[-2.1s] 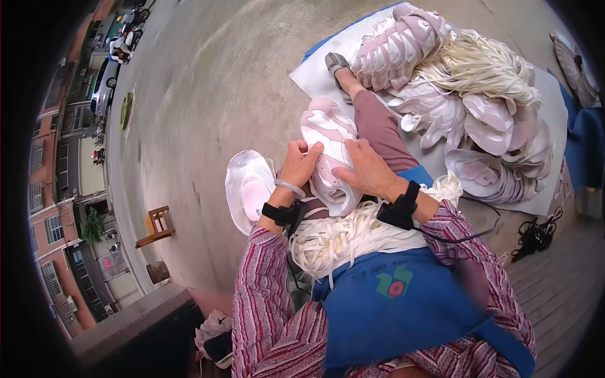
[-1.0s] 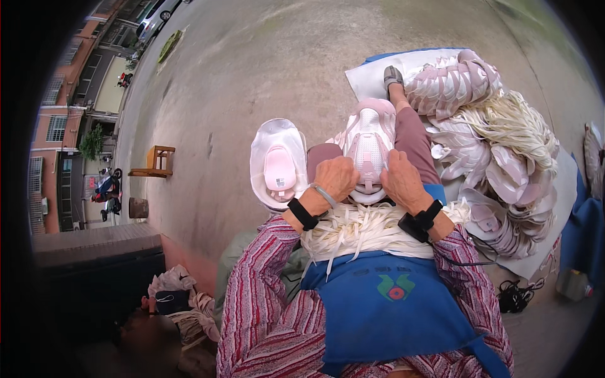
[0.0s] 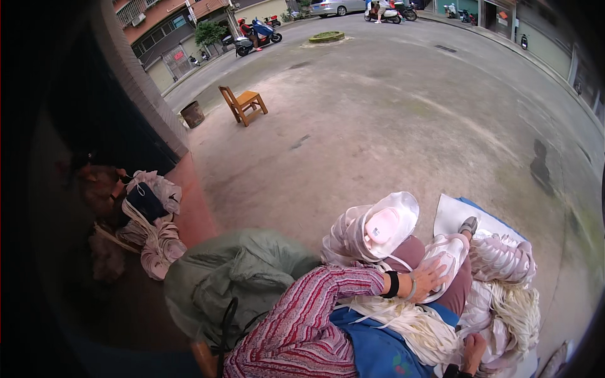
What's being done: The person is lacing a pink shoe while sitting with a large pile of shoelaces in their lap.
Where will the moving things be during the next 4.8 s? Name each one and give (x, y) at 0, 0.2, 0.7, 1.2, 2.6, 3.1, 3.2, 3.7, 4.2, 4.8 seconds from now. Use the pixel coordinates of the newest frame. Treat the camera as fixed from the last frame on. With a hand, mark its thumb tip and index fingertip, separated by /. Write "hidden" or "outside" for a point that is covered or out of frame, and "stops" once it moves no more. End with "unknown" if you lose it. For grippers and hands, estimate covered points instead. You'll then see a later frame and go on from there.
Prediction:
white shoelace: hidden hidden hidden hidden (482, 300) (462, 327) (467, 330) (436, 288) (444, 272) (443, 271)
left hand: (424, 296)/(446, 277) (426, 293)/(447, 273) (444, 325)/(458, 314) (424, 364)/(445, 356) (469, 315)/(464, 324) (474, 274)/(469, 290) (472, 268)/(467, 285) (418, 228)/(412, 216) (442, 267)/(442, 272) (438, 276)/(436, 278)
right hand: (471, 336)/(468, 337) (455, 349)/(450, 350) (450, 353)/(445, 354) (454, 355)/(450, 353) (494, 299)/(497, 289) (472, 349)/(468, 353) (482, 357)/(477, 361) (479, 305)/(476, 312) (452, 265)/(449, 271) (449, 268)/(439, 268)

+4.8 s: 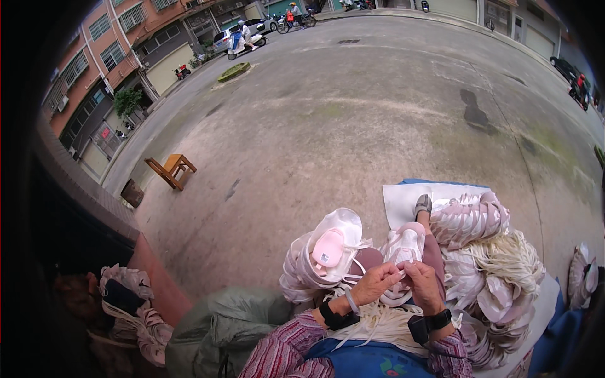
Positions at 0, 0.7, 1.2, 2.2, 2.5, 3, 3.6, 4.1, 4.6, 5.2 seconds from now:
white shoelace: (403, 268) (409, 279) (409, 301) (419, 301) (419, 300) (409, 253) stops
left hand: (398, 276)/(400, 277) (391, 286)/(389, 288) (382, 267)/(383, 270) (387, 271)/(382, 267) (373, 250)/(377, 250) (392, 258)/(386, 256) (400, 255)/(392, 252) (402, 256)/(399, 250) (406, 256)/(405, 252) (406, 255)/(405, 252)
right hand: (408, 264)/(398, 267) (436, 256)/(427, 256) (433, 265)/(429, 268) (431, 277)/(434, 273) (428, 271)/(431, 267) (424, 259)/(422, 257) (417, 257)/(420, 256) stops

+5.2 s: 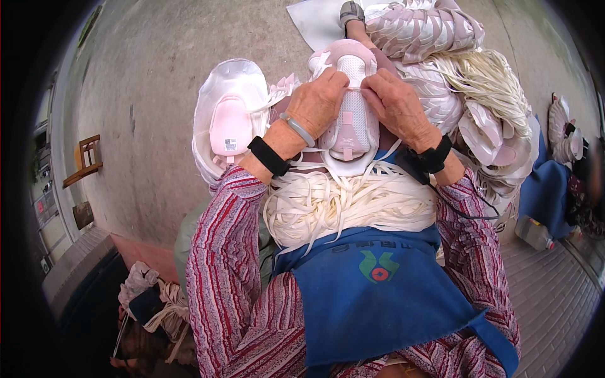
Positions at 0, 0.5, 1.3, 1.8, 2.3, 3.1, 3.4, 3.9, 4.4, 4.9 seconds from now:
pink and white shoe upper: (350, 106) (350, 105) (348, 107) (346, 105) (354, 107) (358, 97) (356, 98) (345, 106) stops
white shoelace: (354, 89) (353, 89) (345, 89) (344, 89) (363, 87) (366, 81) (364, 82) (347, 91) stops
left hand: (345, 90)/(342, 86) (344, 88)/(342, 85) (340, 94)/(335, 84) (338, 96)/(331, 87) (344, 94)/(342, 86) (351, 92)/(347, 83) (349, 91)/(345, 83) (338, 93)/(334, 89) (337, 96)/(332, 90) (332, 93)/(331, 88)
right hand: (365, 92)/(367, 88) (368, 92)/(370, 89) (358, 90)/(357, 82) (356, 92)/(350, 81) (368, 94)/(368, 82) (369, 90)/(372, 84) (368, 89)/(370, 82) (355, 95)/(356, 89) stops

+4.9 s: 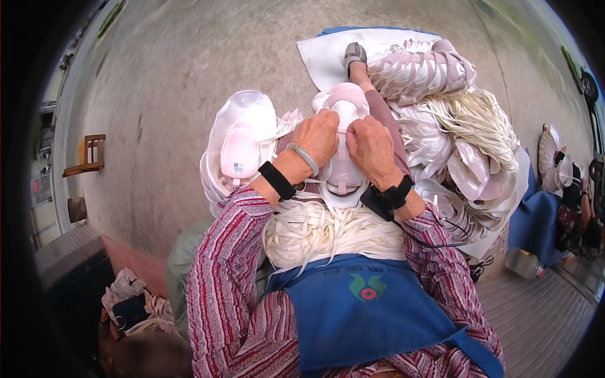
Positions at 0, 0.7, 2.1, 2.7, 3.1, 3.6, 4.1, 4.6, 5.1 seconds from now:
white shoelace: (342, 131) (342, 131) (323, 134) (330, 167) (328, 158) (336, 160) (234, 151) (190, 144) (338, 161)
left hand: (332, 132)/(332, 127) (331, 129)/(330, 126) (302, 118)/(307, 116) (320, 175)/(328, 173) (323, 177)/(329, 172) (340, 198)/(349, 194) (52, 201)/(53, 188) unknown
right hand: (351, 135)/(354, 133) (348, 133)/(351, 131) (328, 138)/(326, 135) (335, 183)/(334, 181) (328, 180)/(324, 167) (337, 190)/(336, 186) (363, 167)/(369, 148) (358, 169)/(364, 148) (380, 181)/(381, 162)

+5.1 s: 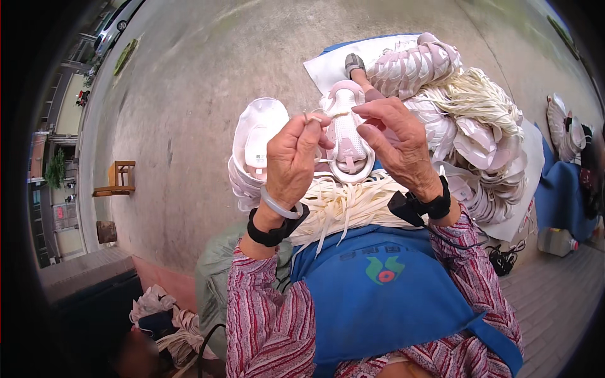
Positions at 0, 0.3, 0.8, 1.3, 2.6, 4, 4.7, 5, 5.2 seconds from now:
white shoelace: (326, 117) (339, 119) (361, 152) (333, 116) (343, 118) stops
left hand: (314, 123)/(328, 125) (349, 132)/(354, 126) (302, 129)/(313, 129) (187, 145)/(188, 135) (320, 123)/(320, 122) (326, 117)/(322, 120) (334, 117)/(326, 119) (333, 119)/(328, 116) (338, 133)/(329, 117)
right hand: (364, 129)/(360, 112) (350, 134)/(348, 114) (460, 98)/(444, 95) (469, 91)/(462, 84) (366, 115)/(366, 114) (362, 118)/(362, 115) (364, 114)/(366, 114) (359, 116)/(363, 113) (360, 128)/(366, 113)

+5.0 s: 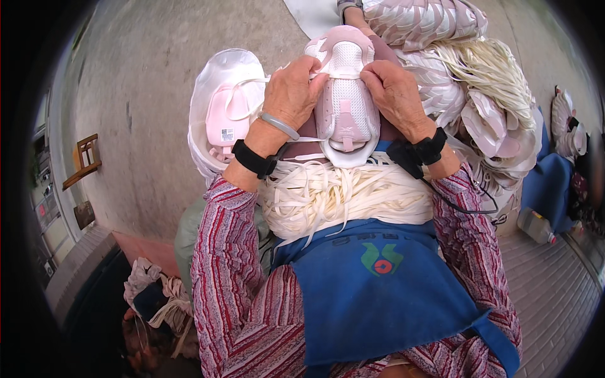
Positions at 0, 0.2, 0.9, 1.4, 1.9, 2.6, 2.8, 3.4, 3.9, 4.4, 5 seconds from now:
pink and white shoe upper: (346, 94) (346, 94) (350, 97) (356, 97) (357, 95) (352, 91) (345, 89) (340, 84) (345, 99) (350, 97) (350, 97)
white shoelace: (342, 76) (342, 77) (350, 82) (363, 80) (369, 78) (352, 86) (345, 82) (334, 80) (355, 119) (376, 133) (376, 125)
left hand: (326, 78)/(319, 72) (332, 97)/(321, 74) (342, 101)/(332, 81) (354, 86)/(343, 78) (359, 90)/(353, 84) (335, 97)/(325, 73) (332, 93)/(327, 69) (323, 91)/(332, 77) (325, 93)/(324, 98) (397, 172)/(390, 186) (329, 103)/(322, 106)
right hand: (364, 77)/(367, 71) (364, 93)/(373, 74) (374, 96)/(371, 80) (374, 97)/(369, 82) (371, 97)/(369, 84) (331, 161)/(332, 154) (345, 90)/(349, 86) (337, 92)/(345, 89) (365, 183)/(370, 193) (412, 146)/(404, 170) (385, 179)/(375, 193)

